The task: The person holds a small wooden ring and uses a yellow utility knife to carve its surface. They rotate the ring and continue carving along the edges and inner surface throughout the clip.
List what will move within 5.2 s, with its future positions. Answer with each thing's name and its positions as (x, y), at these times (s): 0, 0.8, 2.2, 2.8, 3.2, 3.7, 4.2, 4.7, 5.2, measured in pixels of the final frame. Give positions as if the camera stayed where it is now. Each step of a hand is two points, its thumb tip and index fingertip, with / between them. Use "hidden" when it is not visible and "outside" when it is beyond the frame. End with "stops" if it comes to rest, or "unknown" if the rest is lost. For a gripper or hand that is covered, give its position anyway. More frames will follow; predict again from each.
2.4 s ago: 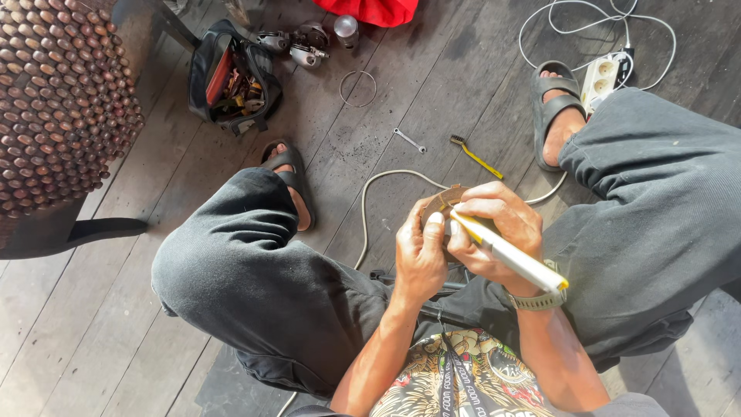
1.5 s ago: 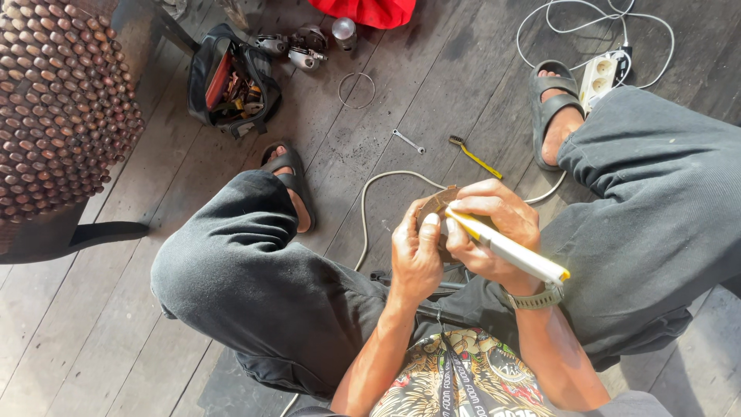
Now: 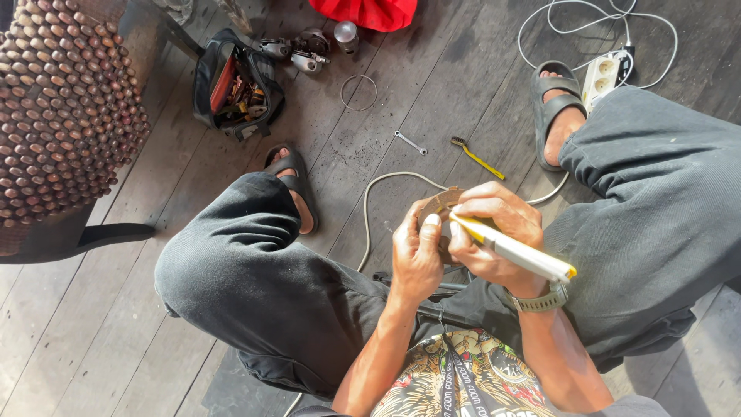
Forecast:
brown grooved ring: (445, 218) (443, 217) (417, 211) (408, 157) (400, 110) (384, 97) (387, 115) (381, 103) (388, 113)
yellow and gray utility knife: (512, 247) (510, 245) (499, 192) (494, 129) (481, 72) (475, 86) (454, 102) (451, 103) (449, 109)
left hand: (433, 215)/(449, 199) (433, 217)/(449, 201) (390, 201)/(406, 178) (290, 141)/(328, 122) (384, 132)/(382, 110) (359, 103)/(362, 82) (369, 108)/(379, 91) (380, 95)/(386, 87) (388, 108)/(385, 94)
right hand: (450, 214)/(453, 213) (448, 213)/(452, 213) (463, 159)/(466, 140) (423, 124)/(436, 98) (413, 75)/(424, 50) (431, 61)/(431, 45) (394, 95)/(398, 77) (383, 97)/(397, 86) (383, 94)/(397, 88)

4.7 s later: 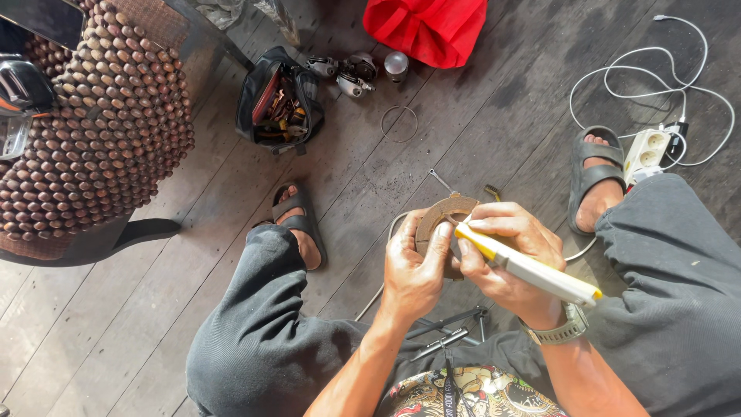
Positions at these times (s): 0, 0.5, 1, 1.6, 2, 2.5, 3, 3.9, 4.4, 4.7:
brown grooved ring: (450, 233) (454, 236) (460, 238) (459, 242) (457, 245) (461, 247) (460, 250) (461, 251) stops
yellow and gray utility knife: (526, 264) (524, 273) (528, 275) (532, 275) (528, 280) (531, 282) (539, 282) (527, 288) (529, 288) (543, 296)
left hand: (452, 226)/(457, 216) (455, 232)/(454, 217) (472, 249)/(464, 222) (471, 249)/(460, 223) (468, 245)/(460, 227) (469, 247)/(463, 233) (472, 253)/(460, 228) (471, 248)/(464, 239) (467, 249)/(465, 243) (482, 260)/(467, 239)
right hand: (456, 236)/(472, 227) (458, 236)/(473, 233) (463, 238)/(479, 239) (466, 241)/(482, 245) (467, 240)/(479, 246) (470, 243)/(484, 252) (469, 251)/(484, 254) (469, 248)/(483, 253) (468, 248)/(484, 254) (477, 256)/(492, 264)

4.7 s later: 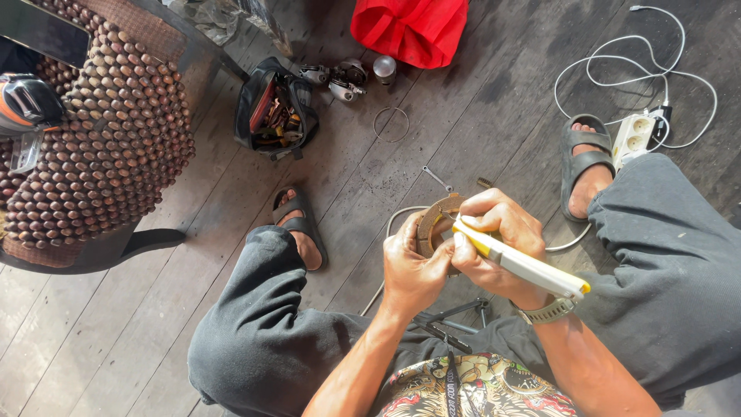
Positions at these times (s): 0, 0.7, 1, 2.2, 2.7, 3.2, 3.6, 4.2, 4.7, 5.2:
brown grooved ring: (446, 231) (448, 230) (445, 232) (444, 236) (444, 238) (447, 239) (451, 242) (456, 242) (460, 246) (463, 246)
yellow and gray utility knife: (519, 261) (509, 264) (507, 262) (510, 268) (511, 275) (511, 274) (519, 254) (533, 215) (525, 208) (538, 232)
left hand: (463, 234)/(447, 215) (457, 229)/(451, 220) (452, 231)/(450, 224) (448, 238)/(449, 228) (455, 239)/(451, 228) (462, 238)/(456, 224) (458, 234)/(455, 224) (453, 221)/(458, 214) (431, 213)/(452, 221) (447, 234)/(457, 220)
right hand: (456, 229)/(471, 235) (457, 226)/(471, 234) (453, 226)/(467, 234) (454, 230)/(468, 240) (456, 235)/(469, 245) (456, 234)/(471, 245) (459, 224)/(472, 227) (488, 182)/(506, 180) (483, 183)/(500, 183) (503, 186)/(524, 172)

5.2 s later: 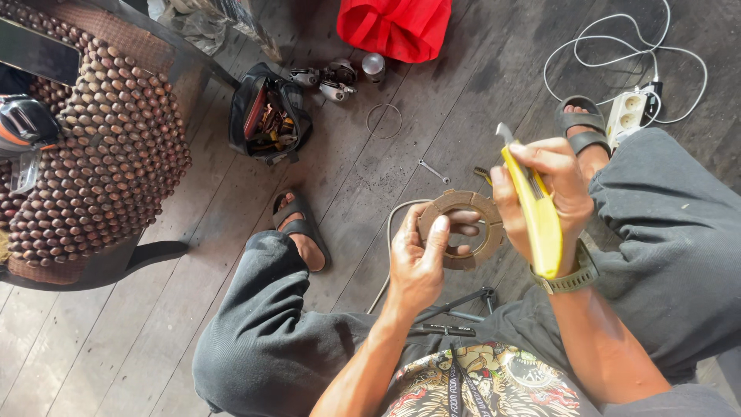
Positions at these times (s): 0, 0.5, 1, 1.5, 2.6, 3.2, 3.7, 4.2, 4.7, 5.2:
brown grooved ring: (461, 229) (449, 224) (438, 221) (450, 216) (444, 218) (446, 212) (444, 208) (445, 213) (449, 216) (449, 220)
yellow and gray utility knife: (534, 208) (523, 255) (498, 255) (513, 248) (505, 264) (506, 248) (496, 240) (504, 250) (511, 248) (517, 248)
left hand: (444, 219)/(453, 205) (436, 211)/(441, 203) (429, 214)/(438, 199) (440, 212)/(449, 196) (434, 212)/(452, 206) (435, 205)/(452, 201) (431, 205)/(444, 197) (431, 207)/(445, 201) (437, 212)/(450, 207) (438, 211)/(454, 215)
right hand: (496, 166)/(516, 150) (473, 225)/(493, 206) (447, 229)/(455, 213) (457, 220)/(469, 210) (462, 215)/(457, 219) (455, 205)/(454, 203) (442, 202)/(441, 193) (448, 210)/(446, 205) (454, 207)/(452, 203) (458, 207)/(456, 205)

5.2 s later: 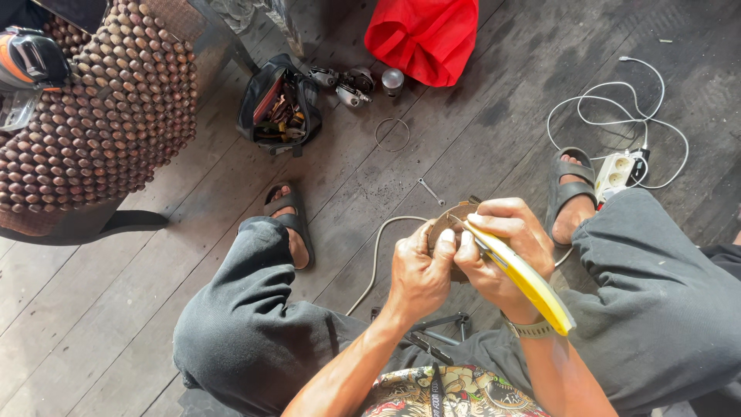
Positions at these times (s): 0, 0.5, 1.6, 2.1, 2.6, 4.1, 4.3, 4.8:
yellow and gray utility knife: (521, 275) (523, 277) (521, 289) (519, 290) (519, 288) stops
right hand: (469, 227)/(469, 224) (471, 227)/(472, 225) (470, 237)/(471, 235) (470, 236)/(471, 234) (471, 236)/(472, 235) (470, 241)/(473, 241) (470, 236)/(473, 235) (469, 236)/(473, 234)

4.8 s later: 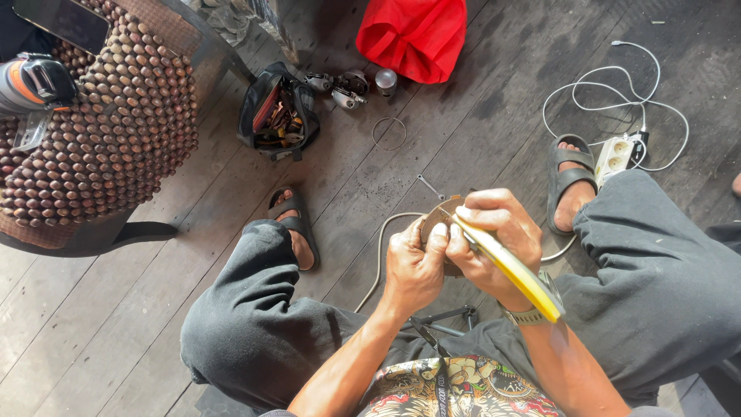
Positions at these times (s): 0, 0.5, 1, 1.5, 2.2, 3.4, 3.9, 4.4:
brown grooved ring: (453, 233) (454, 235) (455, 236) (455, 236) (466, 246) stops
yellow and gray utility knife: (511, 264) (514, 274) (514, 271) (515, 273) (577, 265) (541, 246) (539, 250) (546, 249)
left hand: (441, 222)/(450, 233) (444, 223)/(451, 237) (444, 225)/(455, 229) (444, 225)/(455, 230) (445, 231)/(466, 223) (436, 211)/(463, 218) (439, 215)/(451, 220) (449, 218)/(458, 216)
right hand: (457, 221)/(459, 218) (459, 225)/(462, 225) (461, 225)/(463, 224) (461, 225)/(463, 224) (529, 208)/(541, 206) (499, 192)/(512, 187) (493, 199)/(508, 195) (497, 199)/(512, 196)

